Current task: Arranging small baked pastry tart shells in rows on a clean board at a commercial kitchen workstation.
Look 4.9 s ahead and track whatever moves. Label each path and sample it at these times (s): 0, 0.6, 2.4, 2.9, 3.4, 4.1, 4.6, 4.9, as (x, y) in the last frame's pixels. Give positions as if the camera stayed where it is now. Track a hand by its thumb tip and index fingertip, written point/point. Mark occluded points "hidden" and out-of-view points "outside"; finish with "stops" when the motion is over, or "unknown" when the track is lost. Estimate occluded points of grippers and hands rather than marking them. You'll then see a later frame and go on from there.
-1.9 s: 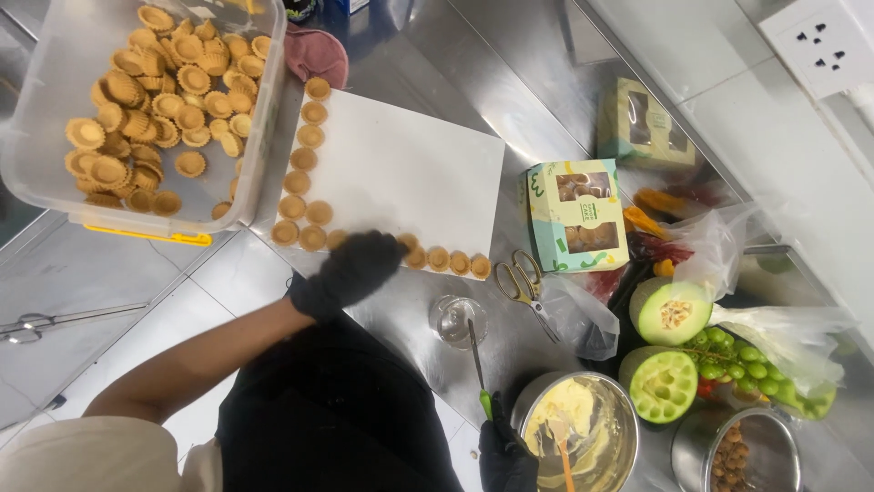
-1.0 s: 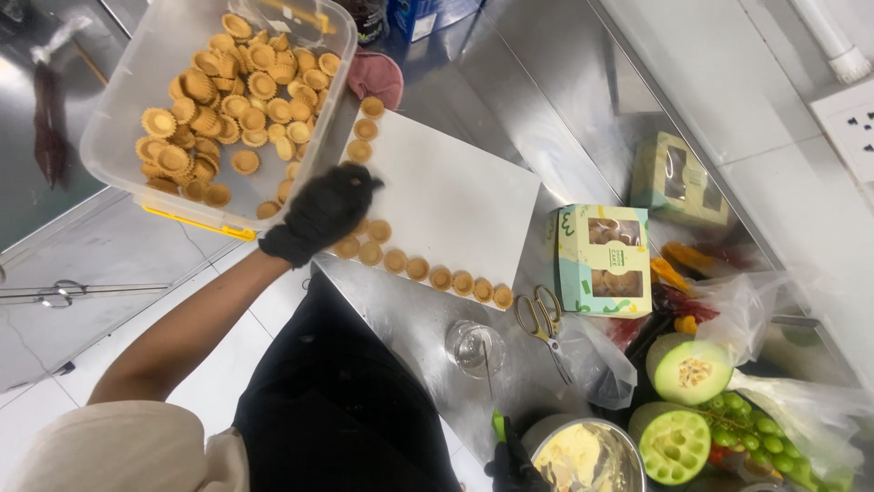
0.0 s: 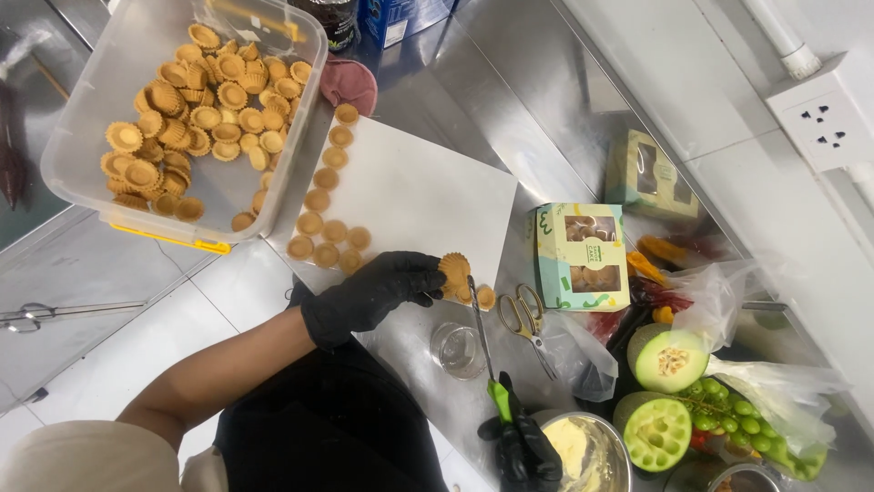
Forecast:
green-handled palette knife: hidden (484, 347) hidden hidden hidden (501, 384) stops
golden tart shell: (453, 271) (448, 278) (379, 242) stops
golden tart shell: hidden hidden hidden (320, 188) (483, 310) (483, 283) (451, 269) (435, 262)
left hand: (431, 276)/(442, 272) (430, 288)/(440, 282) (158, 170)/(156, 167) (308, 203)/(309, 164) (465, 308)/(482, 296) (472, 290)/(482, 267) (417, 265)/(431, 259) (405, 257)/(425, 248)

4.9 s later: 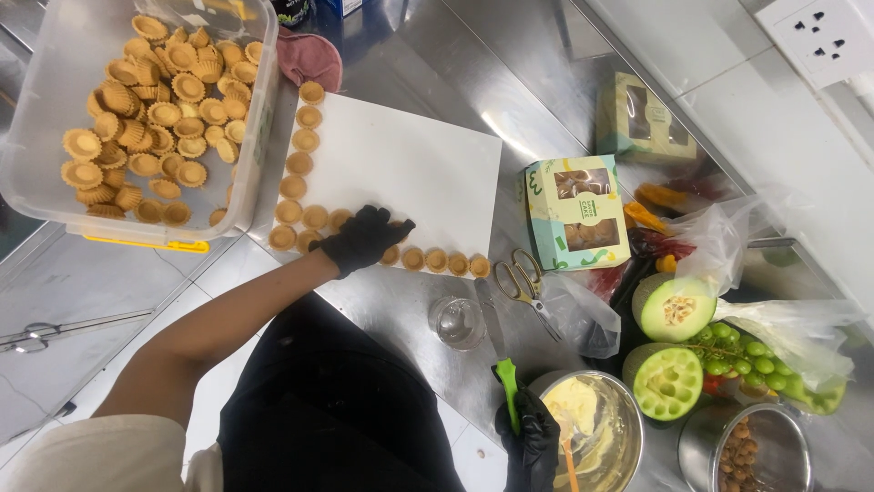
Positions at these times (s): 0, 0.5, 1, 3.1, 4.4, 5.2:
green-handled palette knife: (501, 357) (504, 360) (503, 356) (480, 329) (458, 327) (515, 372)
golden tart shell: (420, 239) (396, 230) stops
left hand: (389, 238)/(409, 226) (387, 235)/(409, 221) (378, 226)/(406, 213) (177, 175)/(160, 168) (409, 264)/(417, 253) (420, 252)/(426, 249)
right hand: (526, 410)/(521, 394) (534, 411)/(527, 396) (532, 407)/(524, 391) (507, 406)/(494, 381) (481, 384)/(472, 355) (516, 422)/(522, 403)

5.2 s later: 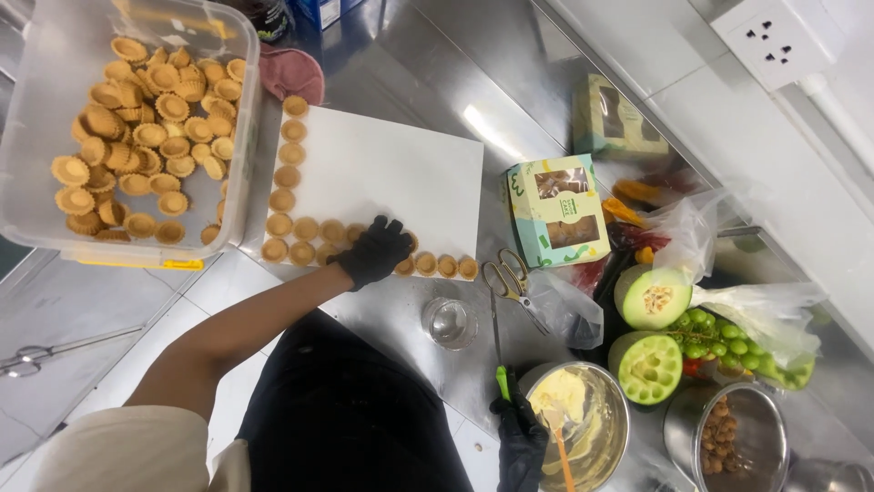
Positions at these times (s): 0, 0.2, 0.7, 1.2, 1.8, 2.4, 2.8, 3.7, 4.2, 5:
green-handled palette knife: (500, 364) (483, 373) (469, 365) (460, 354) (486, 409) (480, 397) (471, 394) (481, 389) (474, 372) (461, 346)
golden tart shell: hidden hidden hidden (334, 219) (446, 329) (459, 334) (445, 299) (422, 243) stops
left hand: (396, 253)/(402, 250) (366, 235)/(377, 227) (142, 215)/(140, 208) (315, 239)/(317, 230) (440, 334)/(445, 332) (448, 339)/(456, 336) (445, 275)/(453, 261) (323, 197)/(336, 182) (174, 234)/(160, 225) (413, 280)/(422, 267)
right hand: (504, 412)/(509, 393) (506, 415)/(505, 389) (505, 393)/(490, 378) (478, 380)/(463, 369) (514, 465)/(498, 442) (479, 448)/(484, 432) (478, 435)/(483, 410) (497, 422)/(493, 404) (504, 428)/(497, 410) (496, 410)/(484, 387)

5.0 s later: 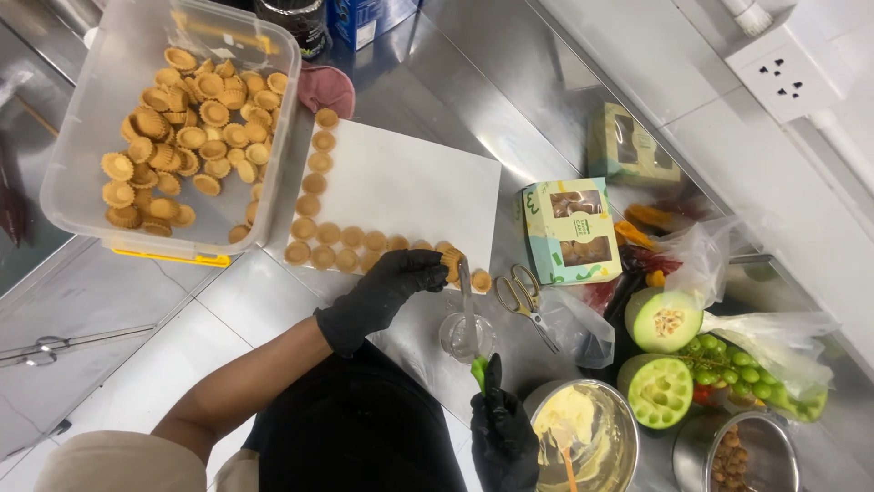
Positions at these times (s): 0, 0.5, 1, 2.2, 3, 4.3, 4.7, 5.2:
green-handled palette knife: (475, 350) (487, 355) (515, 370) hidden (498, 421) (481, 411) (482, 409) hidden
golden tart shell: hidden hidden hidden hidden (473, 331) (491, 263) (486, 262) (480, 261)
left hand: (436, 279)/(445, 268) (444, 286)/(454, 281) (462, 265)/(462, 260) (199, 160)/(187, 161) (461, 335)/(467, 335) (481, 265)/(486, 259) (475, 263)/(484, 255) (227, 175)/(219, 167)
right hand: (505, 416)/(495, 392) (490, 405)/(505, 390) (531, 419)/(522, 399) unknown

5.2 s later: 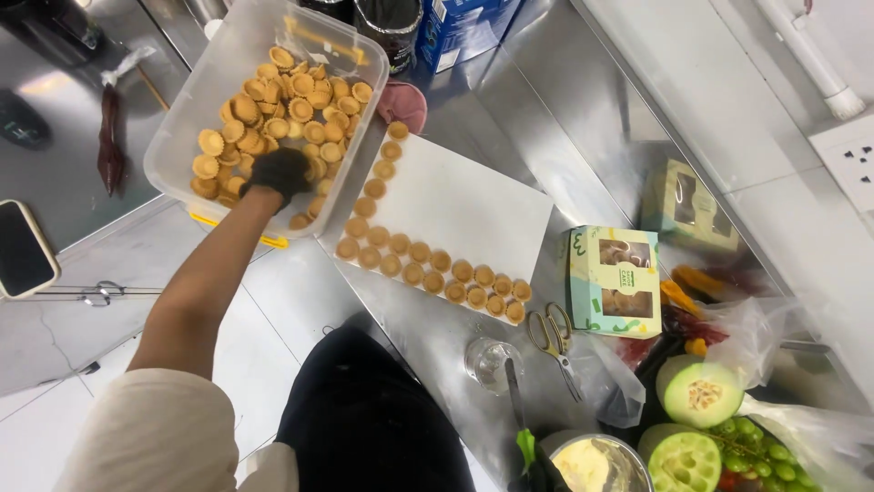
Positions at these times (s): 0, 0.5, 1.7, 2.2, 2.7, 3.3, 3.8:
green-handled palette knife: hidden hidden (510, 373) (516, 377) (534, 432) (533, 434) (548, 476)
pale tart shell: hidden (397, 193) (404, 231) (399, 231) stops
pale tart shell: hidden hidden hidden hidden hidden (454, 254) (518, 373)
left hand: (307, 181)/(302, 172) (381, 207)/(387, 197) (400, 233)/(399, 232) (391, 230)/(387, 227) (341, 186)/(324, 180) (439, 258)/(445, 253) (508, 375)/(513, 375)

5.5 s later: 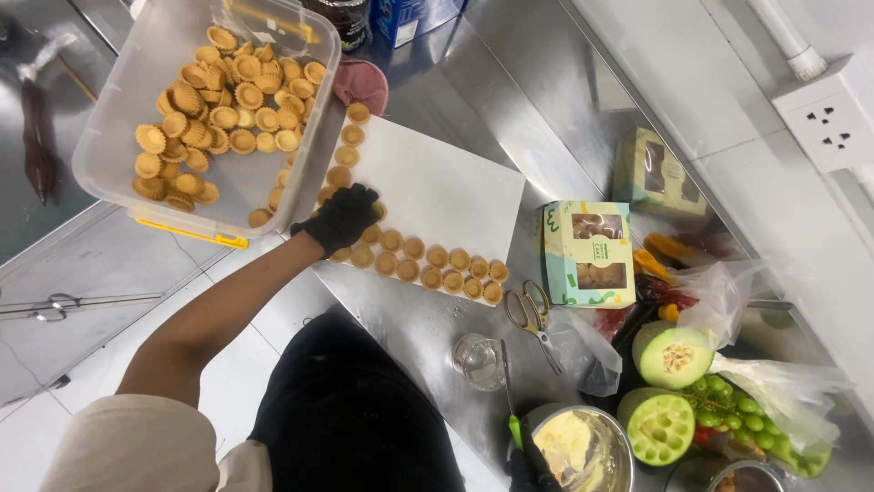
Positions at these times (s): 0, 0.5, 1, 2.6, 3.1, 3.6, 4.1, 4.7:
green-handled palette knife: hidden hidden (484, 372) (507, 386) (505, 397) (504, 406) (502, 413) (500, 392)
pale tart shell: hidden hidden (358, 154) (405, 215) (398, 224) stops
golden tart shell: hidden hidden hidden hidden hidden hidden (300, 170) (463, 337)
left hand: (368, 215)/(373, 203) (283, 154)/(291, 138) (338, 179)/(345, 152) (403, 220)/(396, 222) (390, 218)/(400, 216) (195, 138)/(188, 130) (292, 172)/(300, 143) (446, 336)/(462, 324)

